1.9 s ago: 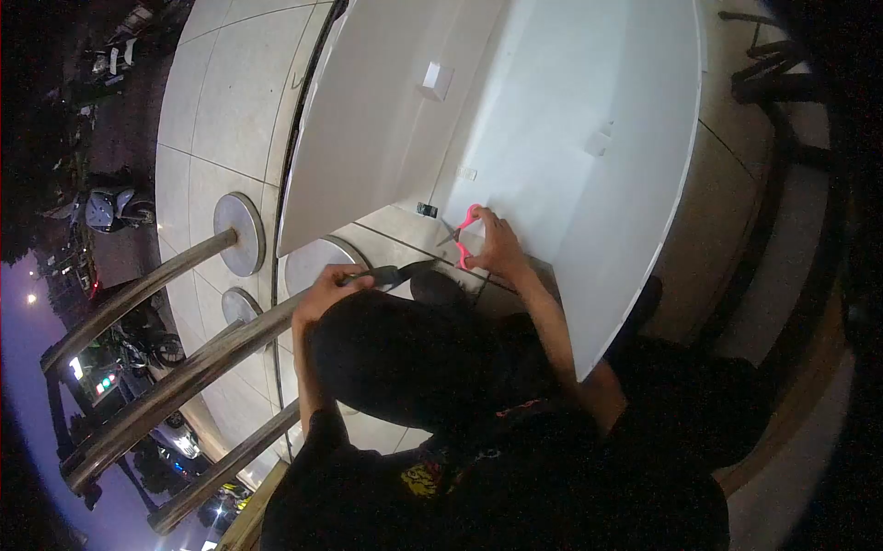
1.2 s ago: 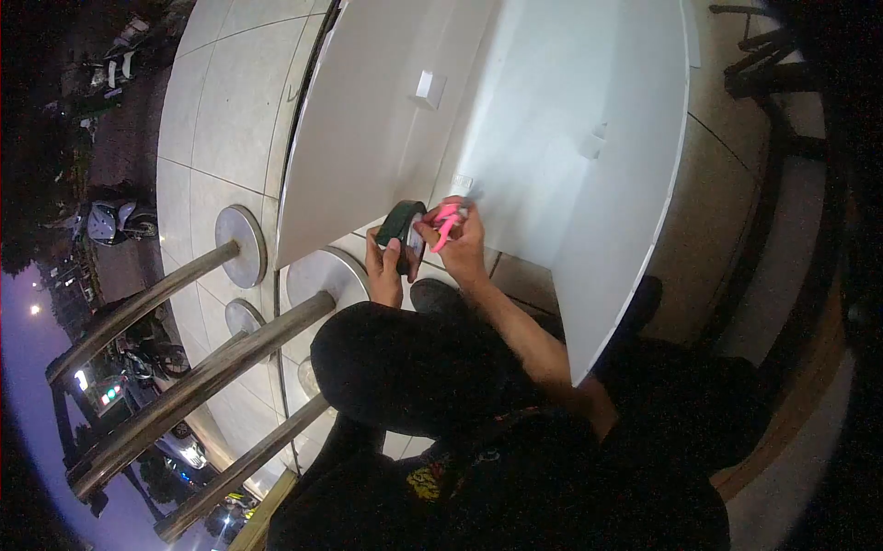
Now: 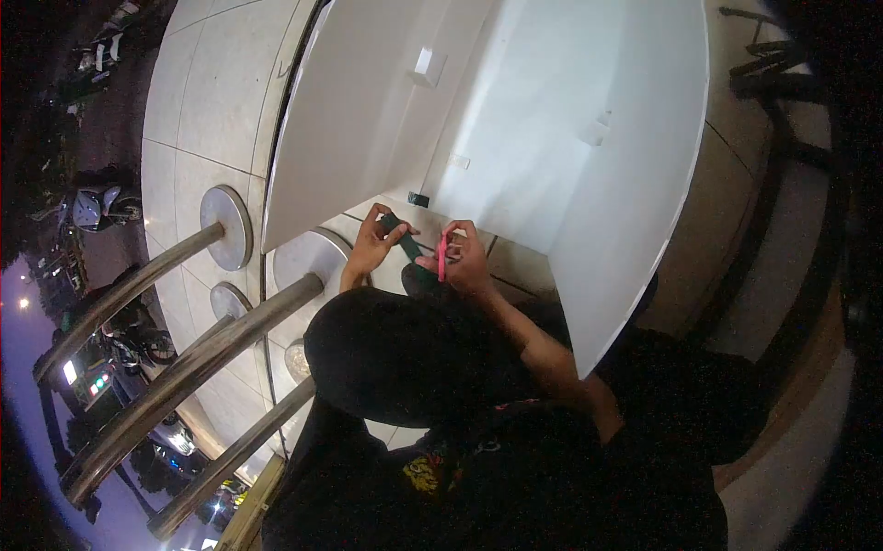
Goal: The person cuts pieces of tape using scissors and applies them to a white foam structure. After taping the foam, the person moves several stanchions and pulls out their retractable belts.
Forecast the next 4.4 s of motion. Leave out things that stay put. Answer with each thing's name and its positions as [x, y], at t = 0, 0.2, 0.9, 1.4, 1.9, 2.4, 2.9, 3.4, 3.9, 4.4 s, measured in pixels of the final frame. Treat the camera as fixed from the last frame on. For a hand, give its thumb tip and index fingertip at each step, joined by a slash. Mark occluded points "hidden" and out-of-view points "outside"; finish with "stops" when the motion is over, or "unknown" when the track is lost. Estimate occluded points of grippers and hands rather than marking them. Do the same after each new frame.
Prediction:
pink-handled scissors: [441, 256] [446, 255] [445, 263] [438, 270] [441, 269] [447, 268] [457, 272] [473, 233] [445, 225] [481, 181]
roll of dark green tape: [418, 278] [417, 282] [411, 303] [408, 309] [410, 307] [413, 306] [418, 299] [428, 321] [427, 288] [374, 264]
cut piece of dark green tape: hidden hidden hidden hidden hidden hidden [413, 249] [421, 287] [420, 257] [375, 116]
left hand: [405, 222]/[393, 212] [417, 241]/[409, 231] [405, 235]/[407, 236] [405, 240]/[407, 245] [412, 240]/[412, 245] [420, 243]/[419, 244] [424, 254]/[417, 247] [439, 294]/[429, 273] [442, 265]/[425, 241] [425, 195]/[428, 105]
right hand: [422, 259]/[443, 231] [433, 265]/[452, 237] [451, 279]/[452, 255] [446, 288]/[451, 265] [449, 284]/[459, 267] [451, 284]/[465, 267] [452, 289]/[473, 276] [475, 243]/[491, 224] [446, 227]/[446, 233] [445, 201]/[460, 161]

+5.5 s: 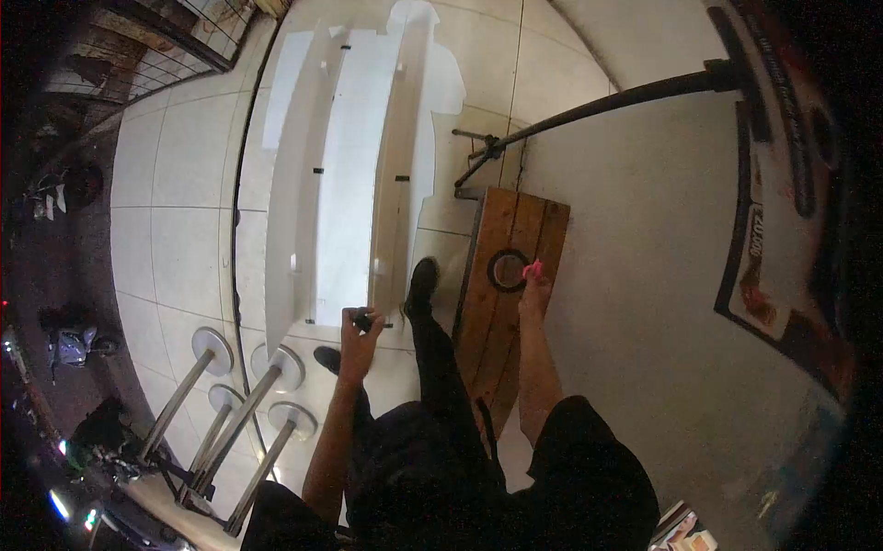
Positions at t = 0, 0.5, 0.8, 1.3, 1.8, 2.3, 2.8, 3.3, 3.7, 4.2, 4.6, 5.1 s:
pink-handled scissors: [533, 269] [563, 492] hidden hidden hidden hidden hidden [495, 357] [529, 295] [507, 226] [504, 223] [500, 219]
roll of dark green tape: [508, 270] [287, 483] hidden hidden outside outside outside [474, 338] [507, 294] [512, 283] stops
cut piece of dark green tape: [363, 321] hidden hidden hidden hidden hidden hidden [294, 513] [313, 387] [344, 149] [350, 134] [354, 135]
left hand: [381, 316]/[368, 307] outside unknown
right hand: [526, 263]/[532, 267] outside/[542, 484] unknown

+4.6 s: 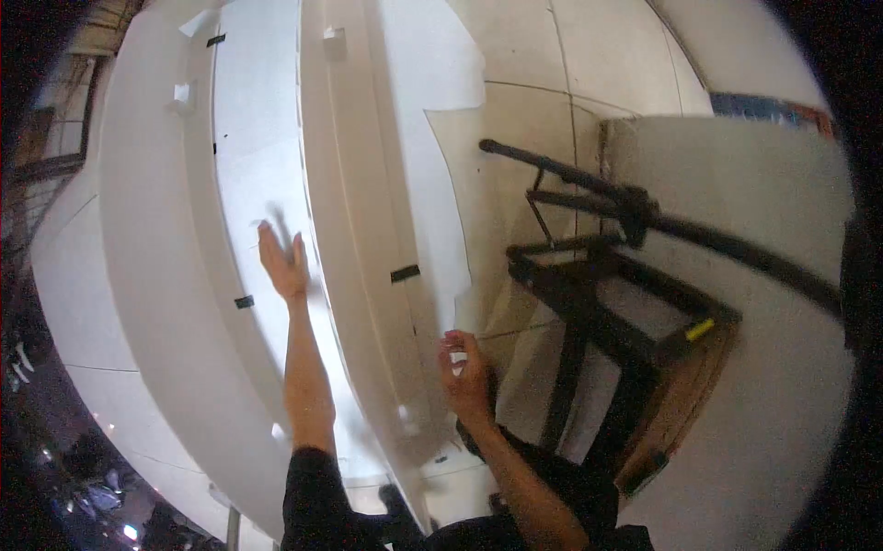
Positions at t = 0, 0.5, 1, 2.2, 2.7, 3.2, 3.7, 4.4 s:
pink-handled scissors: [699, 499] [694, 491] [688, 482] hidden hidden hidden hidden hidden
cut piece of dark green tape: [262, 225] [274, 223] [234, 166] outside outside stops
left hand: [303, 223]/[272, 210] [293, 233]/[269, 217] [217, 167]/[222, 160] [292, 58]/[292, 41] stops
right hand: [445, 342]/[448, 332] [355, 242]/[389, 186] [405, 123]/[417, 116] outside outside outside outside outside

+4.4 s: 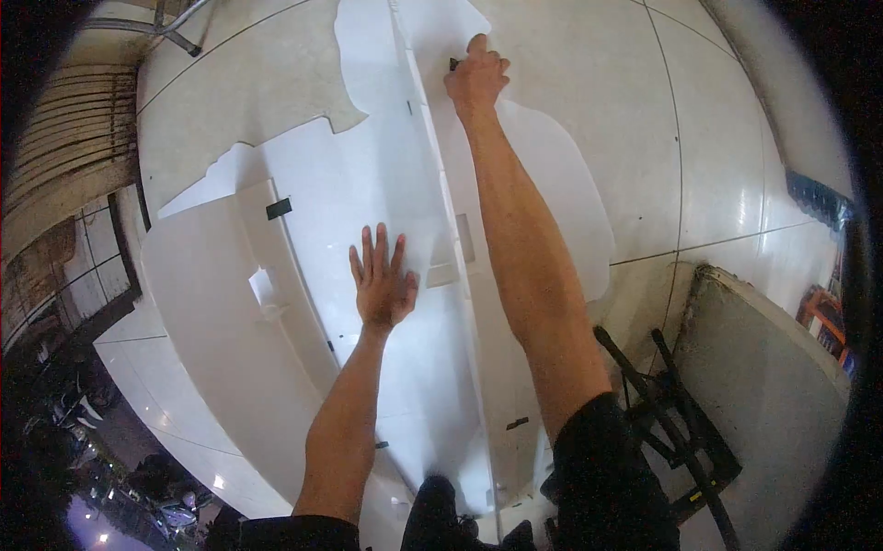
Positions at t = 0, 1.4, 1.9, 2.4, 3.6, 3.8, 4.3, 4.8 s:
left hand: [408, 266]/[399, 233] [409, 269]/[400, 234] [408, 269]/[402, 233] [407, 273]/[401, 239] [416, 321]/[408, 289] [435, 338]/[420, 318] [428, 339]/[413, 315] [437, 350]/[416, 326]
right hand: [448, 70]/[478, 38] [456, 67]/[525, 49] [460, 61]/[505, 55] [476, 122]/[476, 88] [507, 424]/[520, 406] [501, 368]/[523, 346] [467, 300]/[462, 294] [404, 374]/[389, 346]

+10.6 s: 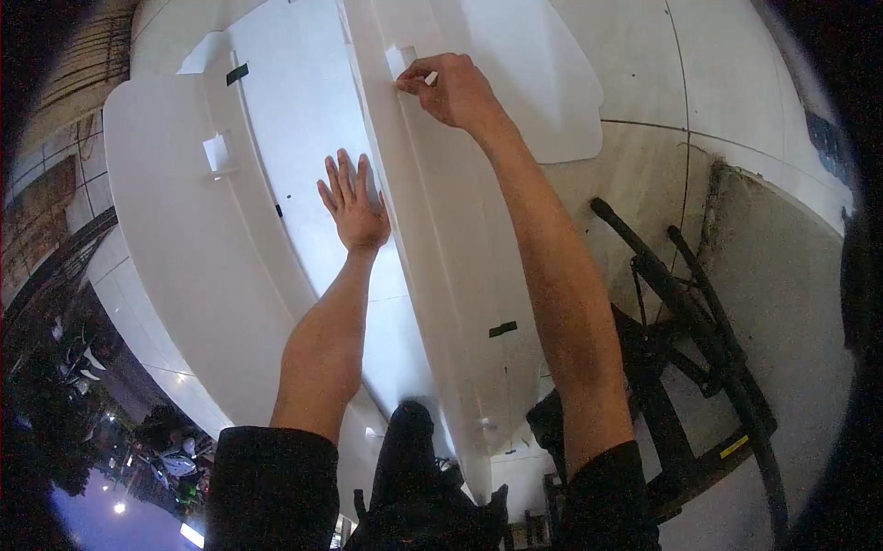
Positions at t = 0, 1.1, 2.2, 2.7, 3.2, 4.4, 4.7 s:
right hand: [406, 84]/[409, 77] [389, 80]/[395, 78] [517, 312]/[548, 294] unknown

